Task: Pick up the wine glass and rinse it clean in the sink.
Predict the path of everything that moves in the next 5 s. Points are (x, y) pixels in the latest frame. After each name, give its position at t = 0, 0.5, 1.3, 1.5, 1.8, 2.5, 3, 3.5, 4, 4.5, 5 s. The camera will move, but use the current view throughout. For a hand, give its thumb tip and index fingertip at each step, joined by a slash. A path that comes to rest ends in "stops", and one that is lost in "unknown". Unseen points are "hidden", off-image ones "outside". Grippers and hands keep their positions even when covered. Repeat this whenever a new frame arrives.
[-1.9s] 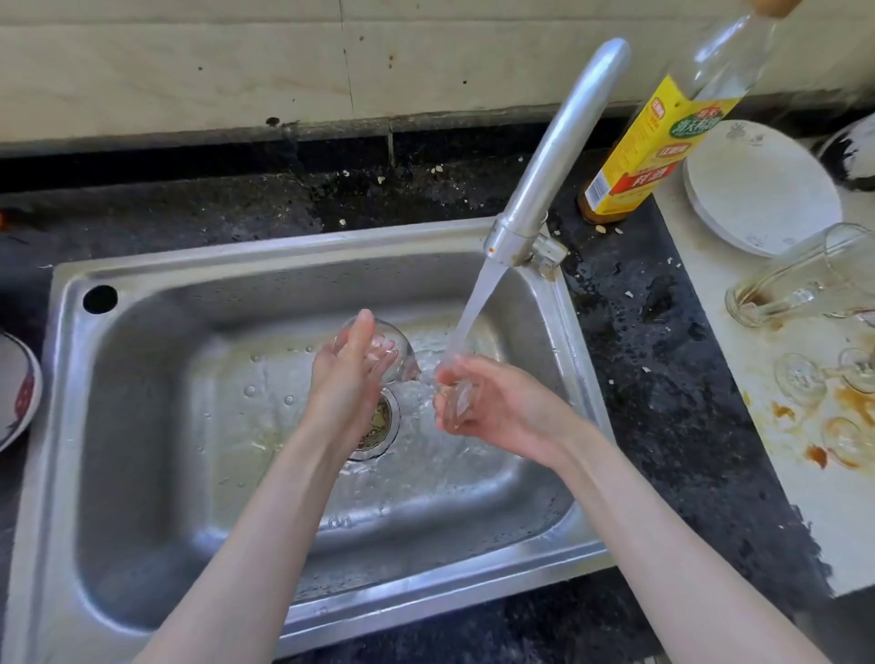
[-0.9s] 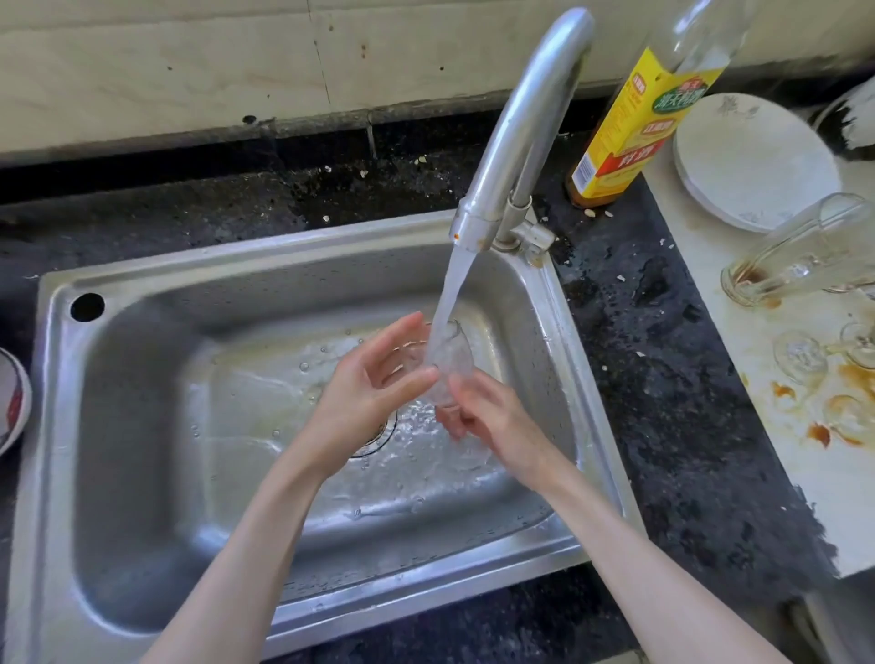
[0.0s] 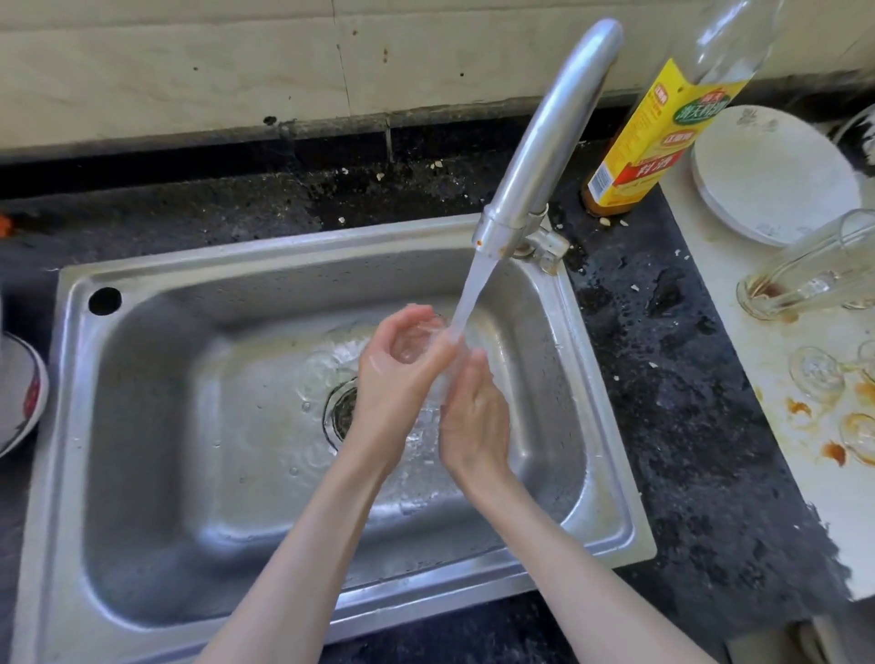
clear wine glass: (427, 356) (440, 348) (462, 363) (456, 360) (445, 349) (453, 330) (438, 309) (445, 322) (450, 343) (476, 315) (471, 308)
left hand: (464, 331)/(437, 310) (482, 316)/(446, 303) (515, 360)/(473, 306) (500, 364)/(468, 311) (490, 364)/(460, 306) (493, 353)/(466, 291) (498, 323)/(447, 265) (474, 344)/(452, 258) (426, 389)/(478, 379) (463, 373)/(496, 341) (441, 320)/(444, 330)
right hand: (472, 341)/(433, 348) (485, 330)/(448, 347) (490, 318)/(437, 375) (479, 320)/(441, 363) (525, 293)/(518, 283) (570, 237)/(557, 230) (513, 325)/(486, 354) (457, 314)/(446, 335) (461, 317)/(442, 348) (493, 293)/(468, 298) (491, 288)/(474, 272)

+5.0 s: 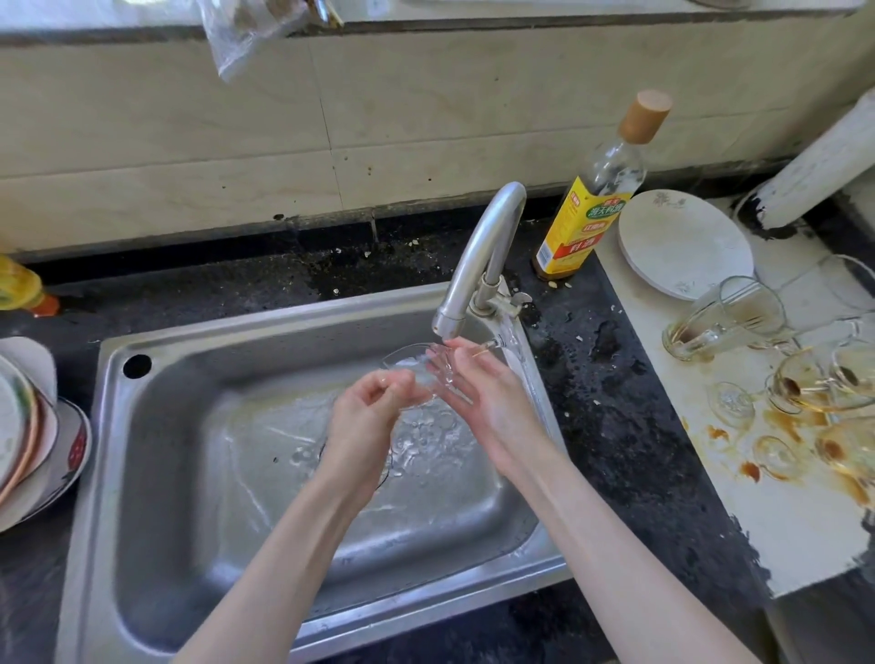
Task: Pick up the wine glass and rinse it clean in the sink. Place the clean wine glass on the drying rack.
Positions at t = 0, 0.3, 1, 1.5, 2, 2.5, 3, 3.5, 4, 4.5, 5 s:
clear wine glass: (437, 366) (437, 377) (508, 403) (783, 618) outside hidden hidden hidden hidden hidden hidden
left hand: (414, 376)/(417, 384) (406, 392)/(407, 389) (440, 450)/(415, 399) outside/(731, 571) outside unknown
right hand: (453, 349)/(439, 338) (442, 361)/(429, 352) (498, 403)/(487, 399) (863, 649)/(798, 621) unknown

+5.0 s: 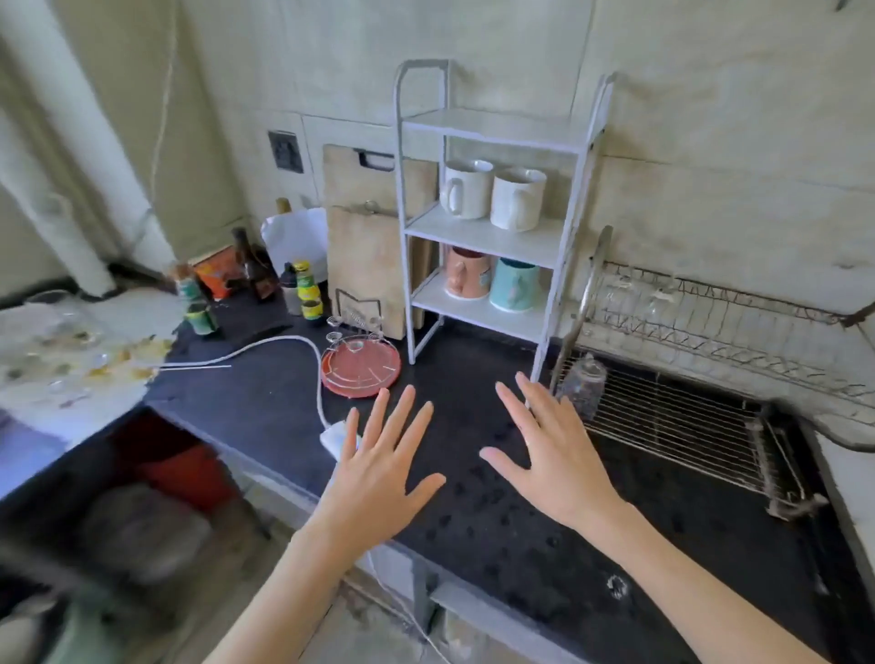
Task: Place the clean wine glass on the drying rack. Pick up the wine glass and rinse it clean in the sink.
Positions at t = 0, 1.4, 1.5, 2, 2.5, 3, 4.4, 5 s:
clear wine glass: (66, 368) (66, 368) (66, 368) (53, 365) outside outside outside outside
left hand: (443, 467)/(421, 413) outside outside outside outside outside outside outside
right hand: (485, 446)/(496, 382) outside outside/(17, 331) (10, 373)/(39, 337) outside outside outside outside

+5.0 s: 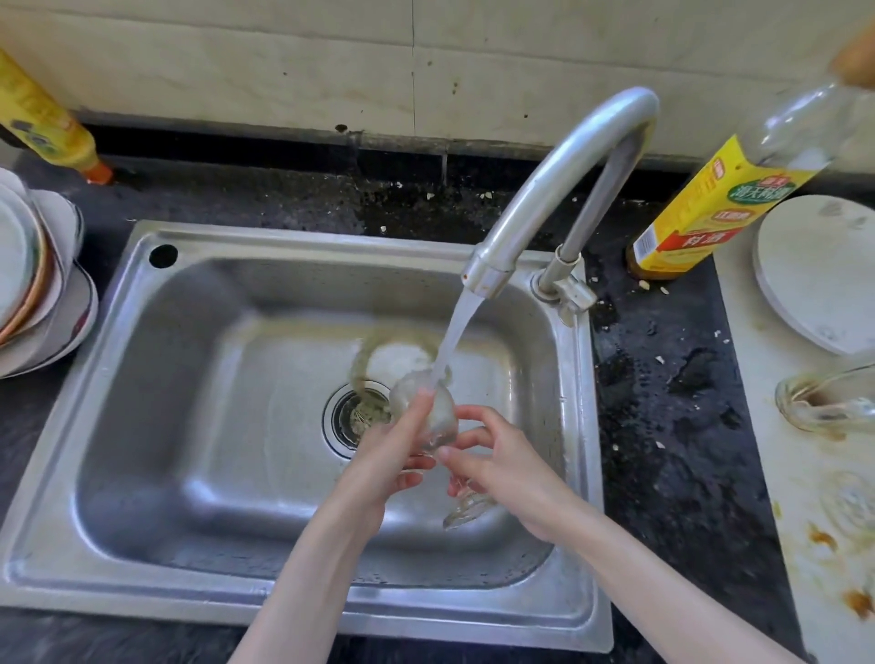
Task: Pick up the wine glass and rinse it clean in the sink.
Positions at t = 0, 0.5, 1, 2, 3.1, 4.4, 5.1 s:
clear wine glass: (432, 427) (450, 417) (459, 428) (449, 441) (432, 431) (432, 380) (433, 389)
left hand: (432, 389)/(452, 428) (454, 387)/(443, 361) (466, 433)/(455, 378) (413, 423)/(410, 410) (458, 394)/(436, 367) (461, 344)/(431, 333) (451, 391)/(410, 334)
right hand: (432, 449)/(440, 409) (449, 390)/(419, 389) (486, 368)/(420, 408) (463, 403)/(438, 439) (463, 375)/(400, 448) (471, 355)/(432, 375) (472, 345)/(433, 368)

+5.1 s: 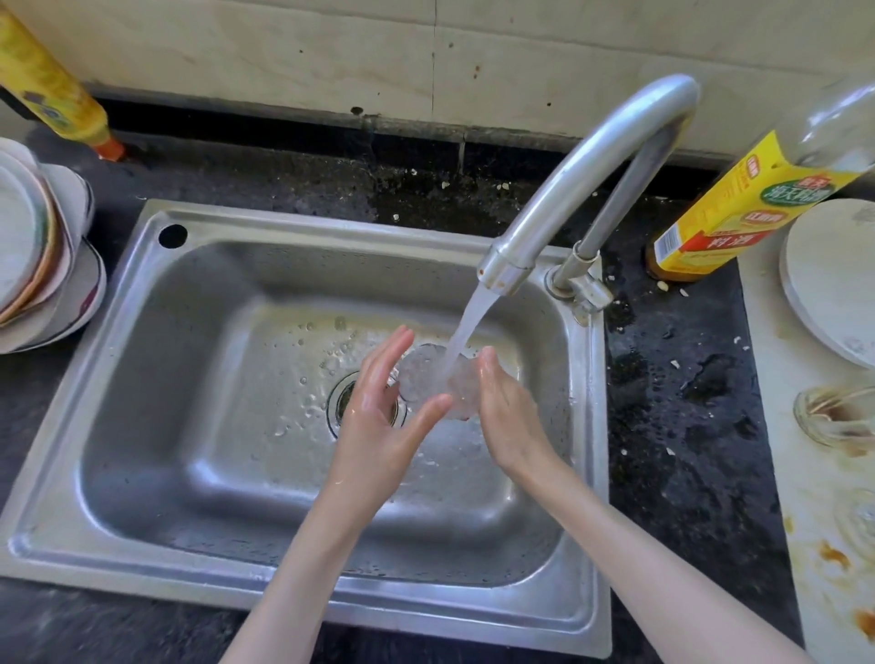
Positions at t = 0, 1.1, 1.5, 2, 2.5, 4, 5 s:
clear wine glass: (440, 383) (478, 403) (482, 402) (469, 410) (469, 419) (467, 402) (473, 407)
left hand: (459, 388)/(419, 327) (469, 429)/(476, 431) (478, 435)/(498, 430) (465, 451)/(482, 433) (462, 454)/(462, 453) (464, 435)/(492, 428) (472, 451)/(494, 448)
right hand: (482, 341)/(440, 362) (483, 340)/(448, 394) (476, 342)/(439, 405) (469, 350)/(427, 401) (466, 357)/(438, 420) (452, 332)/(417, 391) (459, 329)/(426, 402)

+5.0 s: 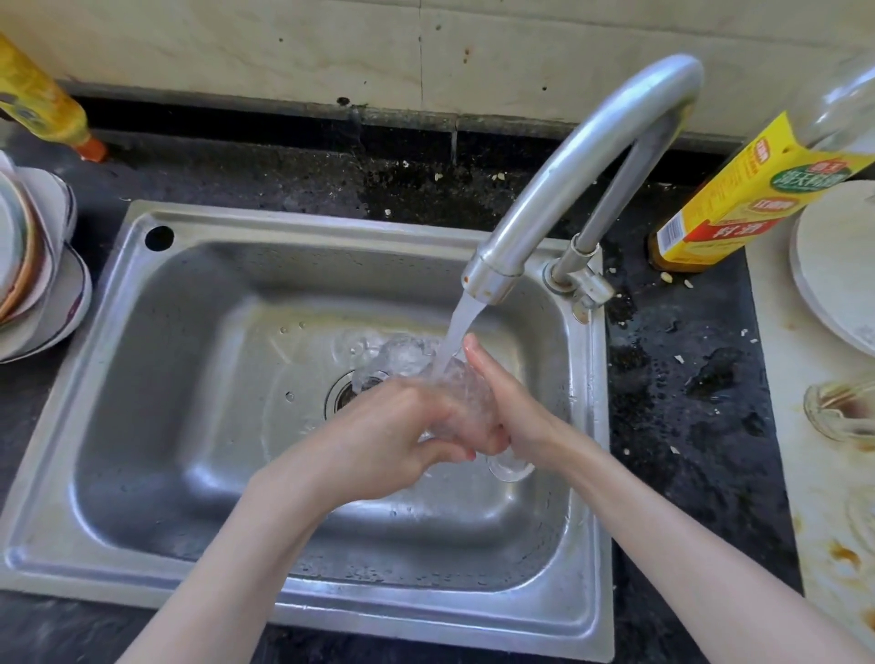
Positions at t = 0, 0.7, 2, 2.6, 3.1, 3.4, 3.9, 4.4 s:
clear wine glass: (469, 411) (430, 378) (429, 397) (381, 387) (388, 387) (394, 380) (447, 379) (446, 379)
left hand: (468, 457)/(491, 454) (454, 415)/(426, 404) (432, 322)/(427, 345) (329, 335)/(365, 358) (340, 342)/(382, 362) (349, 312)/(365, 342) (490, 401)/(452, 320) (485, 404)/(459, 335)
right hand: (452, 331)/(421, 404) (437, 345)/(432, 382) (438, 432)/(431, 452) (433, 372)/(411, 372) (412, 395)/(405, 385) (432, 399)/(426, 411) (438, 412)/(431, 407) (555, 321)/(587, 300)

